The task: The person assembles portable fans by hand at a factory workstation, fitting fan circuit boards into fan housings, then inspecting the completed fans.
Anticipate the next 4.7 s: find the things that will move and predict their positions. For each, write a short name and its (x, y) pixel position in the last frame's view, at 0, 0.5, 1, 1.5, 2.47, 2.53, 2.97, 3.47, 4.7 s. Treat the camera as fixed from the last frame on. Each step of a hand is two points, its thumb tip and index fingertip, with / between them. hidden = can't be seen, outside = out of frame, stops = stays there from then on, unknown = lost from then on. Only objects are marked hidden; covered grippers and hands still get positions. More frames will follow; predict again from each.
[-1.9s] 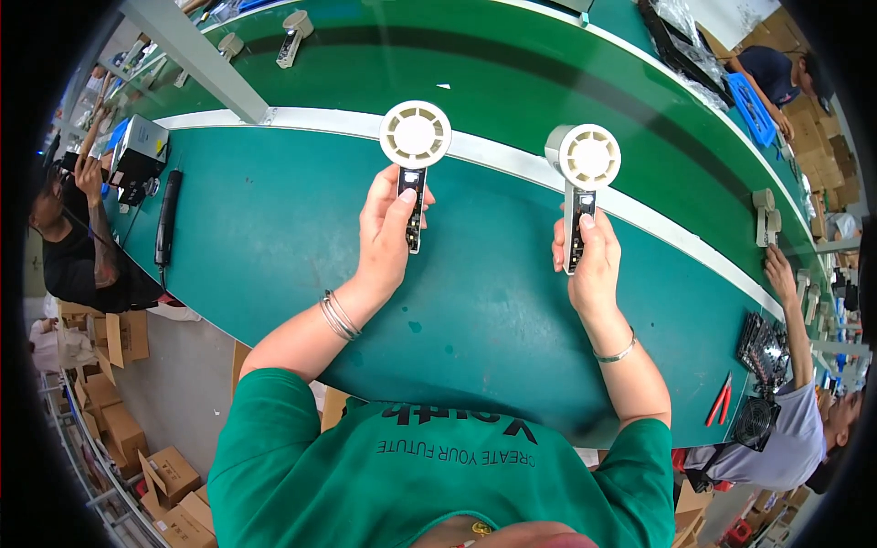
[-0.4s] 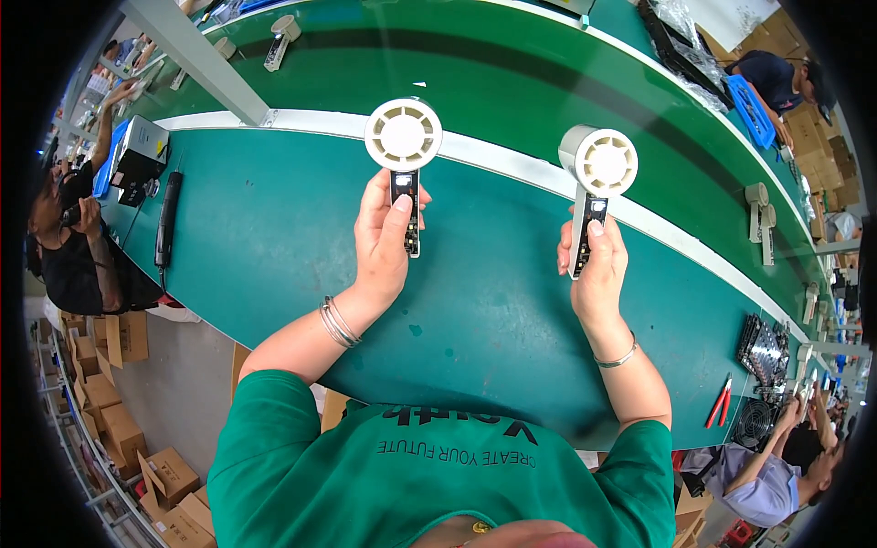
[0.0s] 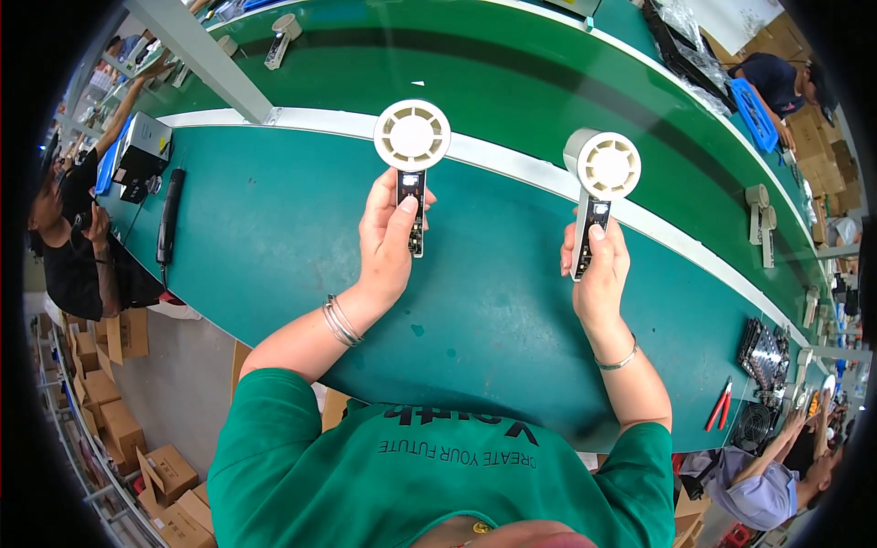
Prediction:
white handheld fan: (411, 164) (413, 165) (431, 166) (448, 167) (405, 263) (397, 279) (382, 332) (92, 448) outside
white handheld fan: (598, 192) (599, 194) (605, 198) (620, 196) (657, 317) (627, 339) (621, 359) hidden hidden
right hand: (598, 223)/(575, 214) (600, 230)/(579, 213) (607, 233)/(584, 219) (619, 234)/(597, 218) (675, 377)/(669, 356) (657, 374)/(649, 360) (648, 393)/(640, 385) unknown

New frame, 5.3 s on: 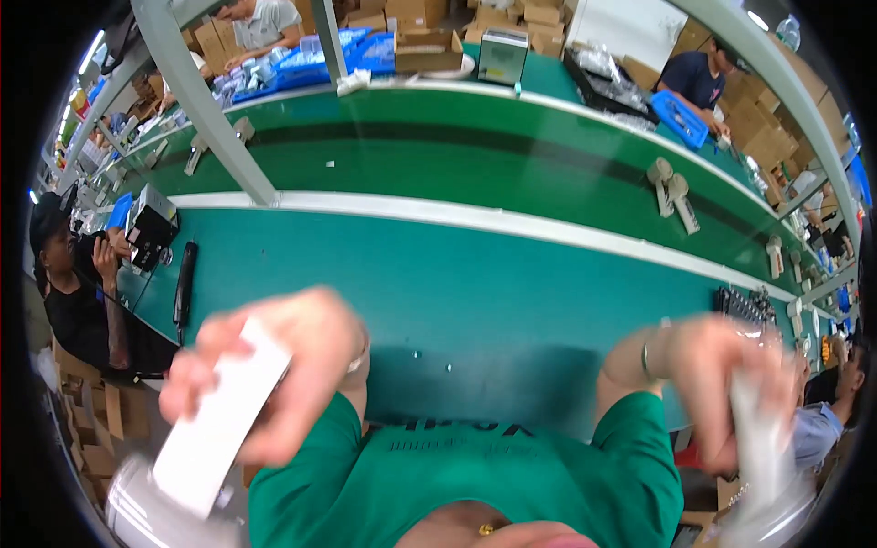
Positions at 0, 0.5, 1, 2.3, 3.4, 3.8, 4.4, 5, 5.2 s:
white handheld fan: (195, 473) (214, 365) (411, 122) (404, 114) (376, 120) stops
white handheld fan: (765, 473) (814, 355) (648, 130) (478, 107) (444, 118) stops
white handheld fan: (660, 182) (660, 182) (660, 182) (660, 182) (589, 142) (445, 171) (361, 186) (415, 211) (419, 210)
white handheld fan: (681, 199) (681, 199) (681, 199) (681, 199) (681, 199) (659, 183) (630, 166) (475, 212) (476, 212)
left hand: (217, 447)/(172, 404) (231, 395)/(229, 358) (406, 171)/(400, 128) (408, 129)/(401, 135) (540, 182)/(537, 186) (480, 203)/(477, 204) (397, 214)/(398, 208) (424, 244)/(429, 239) (426, 246)/(431, 239)
right hand: (752, 441)/(781, 411) (761, 409)/(788, 369) (665, 202)/(647, 196) (476, 130)/(490, 135) (600, 181)/(610, 183) (626, 170)/(635, 165) (616, 183)/(617, 186) (491, 233)/(481, 234) (491, 235)/(482, 234)

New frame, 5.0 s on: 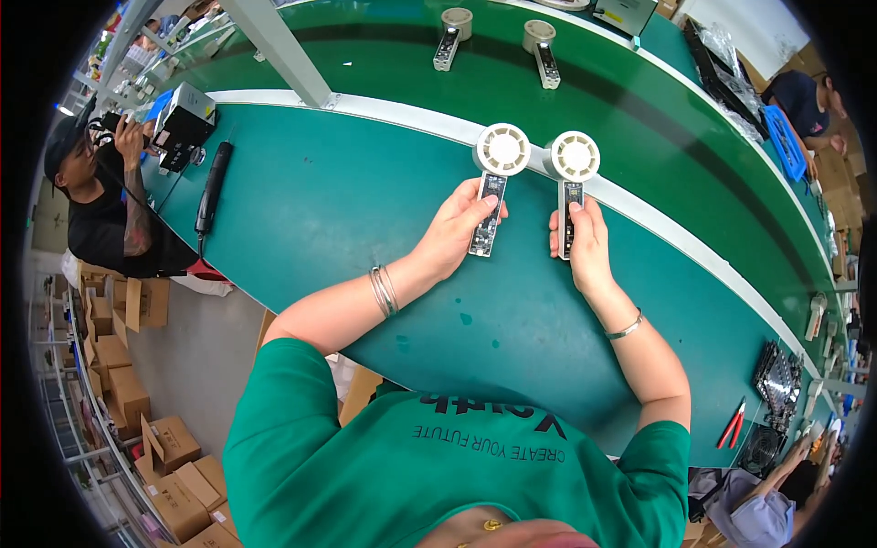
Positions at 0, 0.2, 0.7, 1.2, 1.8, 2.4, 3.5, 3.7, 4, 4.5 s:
right hand: (575, 201)/(562, 197) (575, 204)/(563, 197) (577, 205)/(565, 197) (577, 206)/(567, 198) (575, 208)/(568, 198) (580, 206)/(572, 195) (589, 201)/(583, 196) (590, 205)/(584, 200) (583, 207)/(576, 196) (579, 211)/(572, 205)

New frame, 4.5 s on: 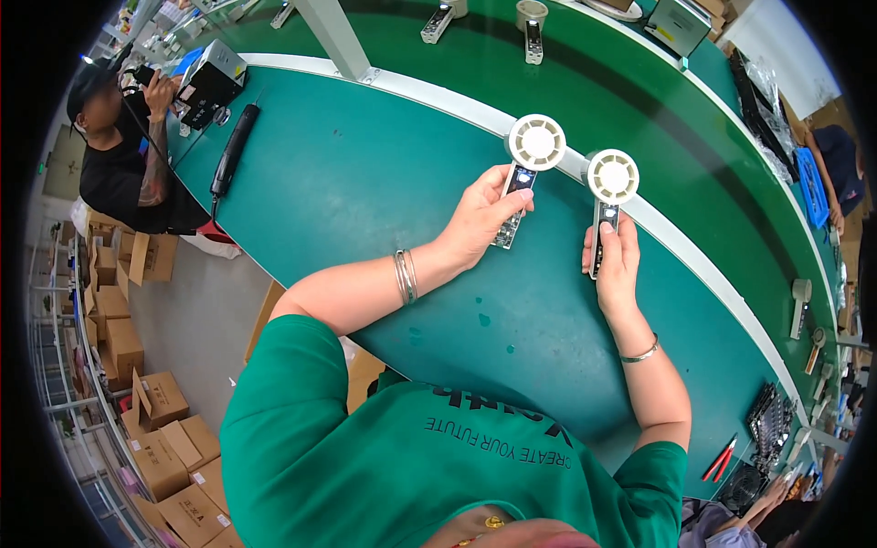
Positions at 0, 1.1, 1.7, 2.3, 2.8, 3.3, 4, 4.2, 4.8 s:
white handheld fan: (526, 169) (523, 166) (532, 173) (546, 186) (59, 311) (485, 201) (406, 198) (133, 490) (445, 265)
white handheld fan: (608, 203) (606, 197) (603, 197) (612, 188) hidden (687, 306) (787, 345) hidden (646, 346)
left hand: (529, 190)/(529, 178) (526, 189)/(526, 180) (526, 201)/(535, 186) (524, 208)/(537, 179) unknown

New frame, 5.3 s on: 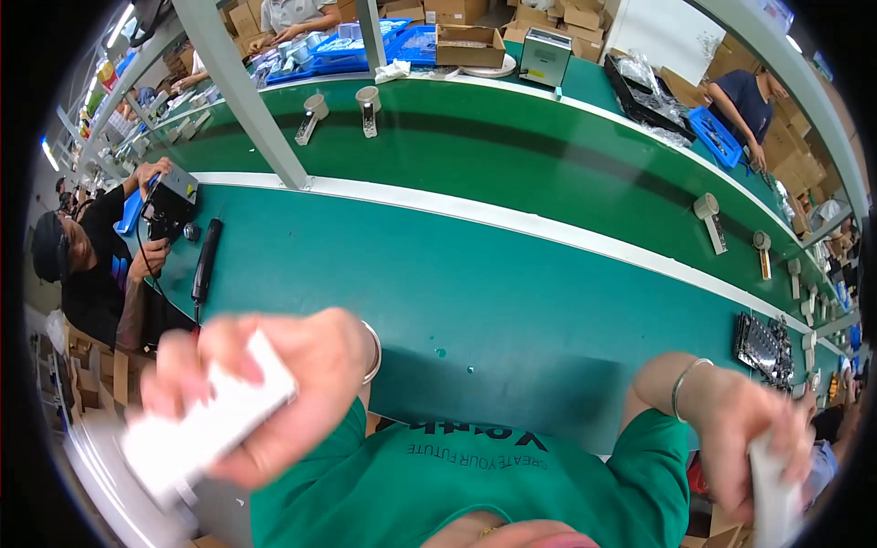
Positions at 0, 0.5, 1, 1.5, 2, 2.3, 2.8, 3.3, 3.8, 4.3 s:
white handheld fan: (171, 452) (364, 166) (475, 110) (385, 135) stops
white handheld fan: (776, 507) (810, 353) (696, 210) (697, 245) (717, 197) (537, 168) (302, 277) (225, 398) (340, 402) (356, 394)
left hand: (217, 468)/(145, 432) (446, 185)/(435, 154) (475, 125)/(473, 129) (469, 160)/(456, 142) (495, 197)/(488, 176) (505, 231)/(515, 206) (287, 319)/(317, 285) (222, 400)/(233, 387) (344, 400)/(343, 405) (362, 396)/(363, 398)
right hand: (773, 495)/(810, 466) (788, 384)/(821, 329) (685, 255)/(676, 212) (673, 298)/(657, 270) (696, 235)/(687, 199) (554, 193)/(536, 193) (321, 296)/(322, 301) (238, 353)/(233, 322) (265, 339)/(251, 314) (263, 341)/(257, 306)

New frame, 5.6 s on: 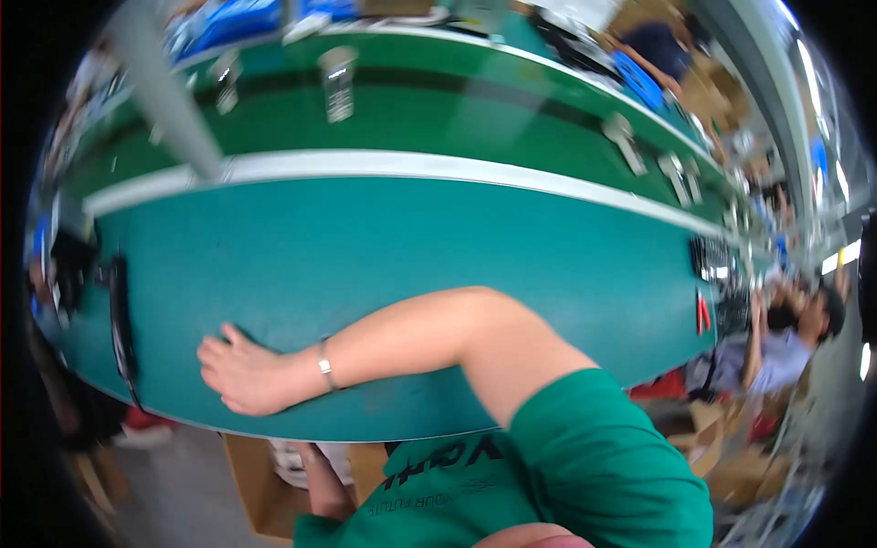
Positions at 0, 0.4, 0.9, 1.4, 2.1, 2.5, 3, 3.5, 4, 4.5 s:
white handheld fan: (622, 140) (622, 140) (603, 137) (537, 191) (518, 203) (534, 217) (509, 217) (511, 201) (512, 199) (494, 202)
white handheld fan: (673, 175) (673, 175) (673, 175) (673, 175) (673, 175) (673, 175) (673, 175) (654, 164) (605, 183) (557, 189)
left hand: (284, 420)/(276, 415) (204, 483)/(191, 488) (539, 188)/(523, 178) (558, 211)/(554, 203) (529, 219)/(533, 211) (540, 231)/(541, 226) (518, 228)/(518, 219) (515, 211)/(519, 214) (515, 212)/(513, 212) (512, 220)/(507, 213)
right hand: (230, 401)/(217, 374) (520, 162)/(523, 144) (606, 161)/(615, 163) (553, 236)/(563, 219) (544, 226)/(546, 226) (550, 221)/(539, 220) (551, 196)/(546, 194) (658, 183)/(659, 180) (613, 201)/(603, 198) (570, 210)/(551, 210)

